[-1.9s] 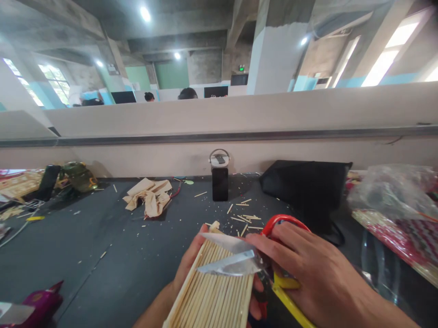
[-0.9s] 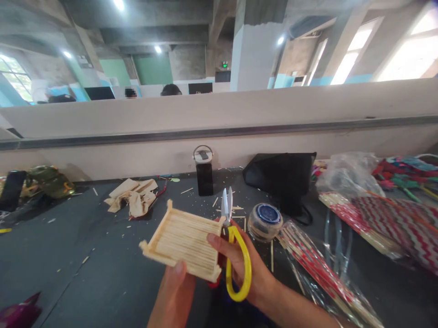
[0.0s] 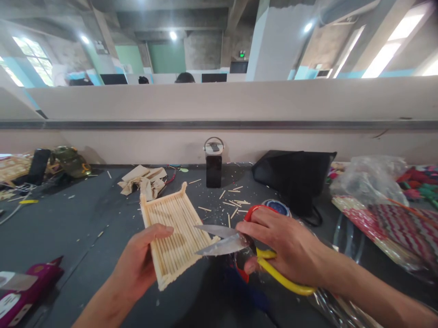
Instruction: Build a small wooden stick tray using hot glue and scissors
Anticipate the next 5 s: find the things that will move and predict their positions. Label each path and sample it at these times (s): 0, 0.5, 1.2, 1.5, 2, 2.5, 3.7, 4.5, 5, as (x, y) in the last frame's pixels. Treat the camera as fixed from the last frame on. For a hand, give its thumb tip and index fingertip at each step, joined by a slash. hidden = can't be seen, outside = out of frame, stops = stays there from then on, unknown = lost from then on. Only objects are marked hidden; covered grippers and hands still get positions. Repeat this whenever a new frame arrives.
wooden stick tray: (174, 235) (174, 239) (176, 237) (175, 238) (168, 244) (162, 248) (159, 250) (157, 251) (156, 251)
scissors with red and yellow handles: (252, 246) (251, 252) (260, 244) (255, 251) (251, 252) (250, 253) (251, 254) (253, 256) (262, 251)
left hand: (176, 230)/(184, 213) (176, 235)/(185, 216) (176, 233)/(181, 216) (177, 232)/(183, 216) (176, 237)/(176, 217) (172, 245)/(167, 222) (172, 248)/(168, 223) (167, 251)/(165, 222) (161, 249)/(159, 223)
right hand: (242, 267)/(245, 241) (243, 274)/(243, 244) (248, 261)/(248, 240) (246, 273)/(243, 244) (243, 273)/(241, 242) (242, 272)/(240, 241) (244, 268)/(242, 243) (247, 265)/(241, 243) (252, 255)/(250, 239)

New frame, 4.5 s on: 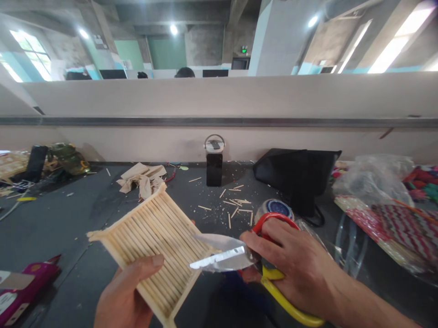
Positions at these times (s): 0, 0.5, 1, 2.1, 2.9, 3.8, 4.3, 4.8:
wooden stick tray: (155, 253) (154, 253) (155, 257) (186, 316) (186, 242) (161, 244) (162, 245) (163, 247)
scissors with red and yellow handles: (255, 259) (265, 255) (255, 262) (247, 232) (236, 241) (247, 269) (245, 271) (246, 274)
left hand: (165, 254)/(164, 222) (159, 251)/(158, 223) (161, 254)/(161, 226) (200, 286)/(223, 269) (151, 250)/(187, 227) (143, 231)/(170, 211) (140, 230)/(168, 208) (141, 233)/(173, 211)
right hand: (248, 268)/(242, 245) (254, 258)/(251, 242) (245, 269)/(245, 253) (227, 247)/(222, 227) (215, 246)/(220, 230) (235, 292)/(232, 259) (233, 300)/(230, 259) (234, 298)/(234, 267)

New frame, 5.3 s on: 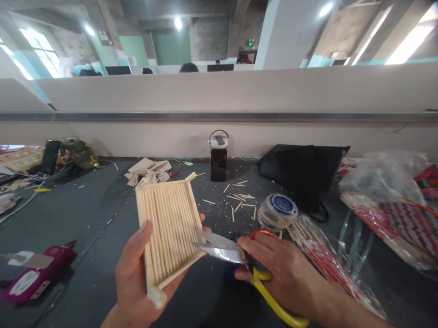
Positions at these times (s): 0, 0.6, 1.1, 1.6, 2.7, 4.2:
wooden stick tray: (172, 233) (150, 239) hidden hidden (175, 224) (147, 228)
scissors with red and yellow handles: (249, 261) (245, 257) (241, 258) (241, 257) (247, 262) (241, 252)
left hand: (149, 217)/(179, 202) (127, 239)/(150, 197) unknown
right hand: (239, 269)/(236, 251) (232, 274)/(233, 247) (228, 272)/(230, 250) (230, 266)/(232, 251) (238, 277)/(236, 253) (231, 262)/(232, 245)

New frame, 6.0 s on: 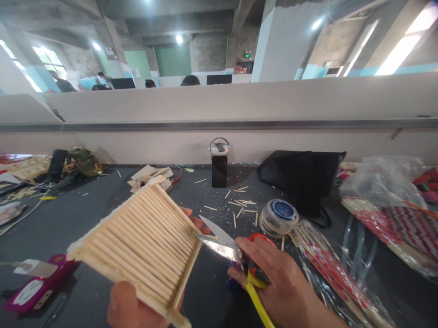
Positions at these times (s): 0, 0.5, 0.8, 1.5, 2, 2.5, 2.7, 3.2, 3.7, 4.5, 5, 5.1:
wooden stick tray: (144, 250) (143, 244) (150, 242) (167, 229) (184, 250) (188, 263) (188, 263) (191, 261) stops
scissors with red and yellow handles: (245, 264) (255, 264) (245, 263) (253, 264) (295, 281) (293, 283) (290, 287) (297, 291) stops
left hand: (127, 276)/(135, 199) (113, 265)/(143, 201) (121, 252)/(150, 203) (149, 219)/(174, 206) (177, 242)/(176, 229) (169, 242)/(168, 228) (173, 238)/(174, 230) (175, 236)/(177, 234) (175, 236)/(178, 235) (175, 296)/(179, 290) stops
right hand: (235, 267)/(234, 255) (240, 260)/(239, 241) (235, 266)/(233, 246) (247, 271)/(245, 252) (294, 289)/(288, 270) (300, 297)/(285, 269) (298, 298)/(285, 272) (200, 233)/(199, 221) (193, 231)/(193, 224) (209, 281)/(206, 284) (208, 288)/(204, 289) (208, 290)/(205, 290)

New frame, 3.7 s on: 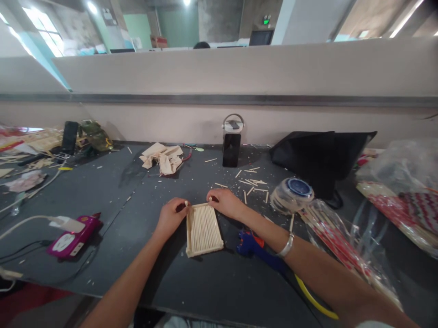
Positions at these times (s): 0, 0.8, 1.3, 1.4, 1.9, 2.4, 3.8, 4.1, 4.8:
wooden stick tray: (204, 230) (203, 228) (203, 227) (203, 227) (203, 225) (217, 221) (196, 243) stops
long thin wooden stick: (292, 223) (292, 223) (292, 223) (292, 223) (292, 223) (292, 223) (295, 225) (361, 202) (213, 211)
left hand: (188, 206)/(190, 206) (191, 253)/(194, 249) (187, 251)/(192, 250) (188, 252)/(192, 250) (198, 216)/(200, 216) (199, 223)/(193, 202) (169, 214)/(169, 219) (182, 217)/(181, 206) (186, 216)/(188, 212)
right hand: (204, 202)/(204, 198) (222, 244)/(218, 246) (220, 249)/(216, 250) (220, 251)/(217, 251) (223, 247)/(224, 251) (239, 231)/(237, 215) (303, 218)/(308, 234) (331, 240)/(334, 238) (233, 210)/(233, 214)

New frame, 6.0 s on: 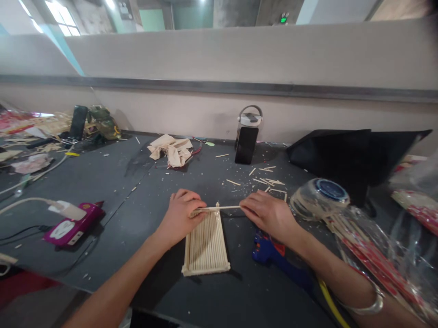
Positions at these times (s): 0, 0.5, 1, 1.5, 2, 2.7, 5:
scissors with red and yellow handles: (327, 290) (327, 290) (327, 290) (327, 290) (327, 290) (327, 290) outside
long thin wooden stick: (222, 209) (222, 208) (222, 208) (233, 177) (275, 201) (225, 210) outside
left hand: (206, 212)/(207, 209) (199, 215)/(203, 206) (197, 210)/(200, 210) (195, 199)/(192, 178) (227, 224)/(224, 237) (191, 209)/(192, 197) outside
right hand: (242, 208)/(242, 210) (242, 207)/(242, 211) (243, 208)/(242, 211) (247, 204)/(249, 208) (244, 216)/(247, 228) (239, 211)/(238, 212) outside/(300, 303)

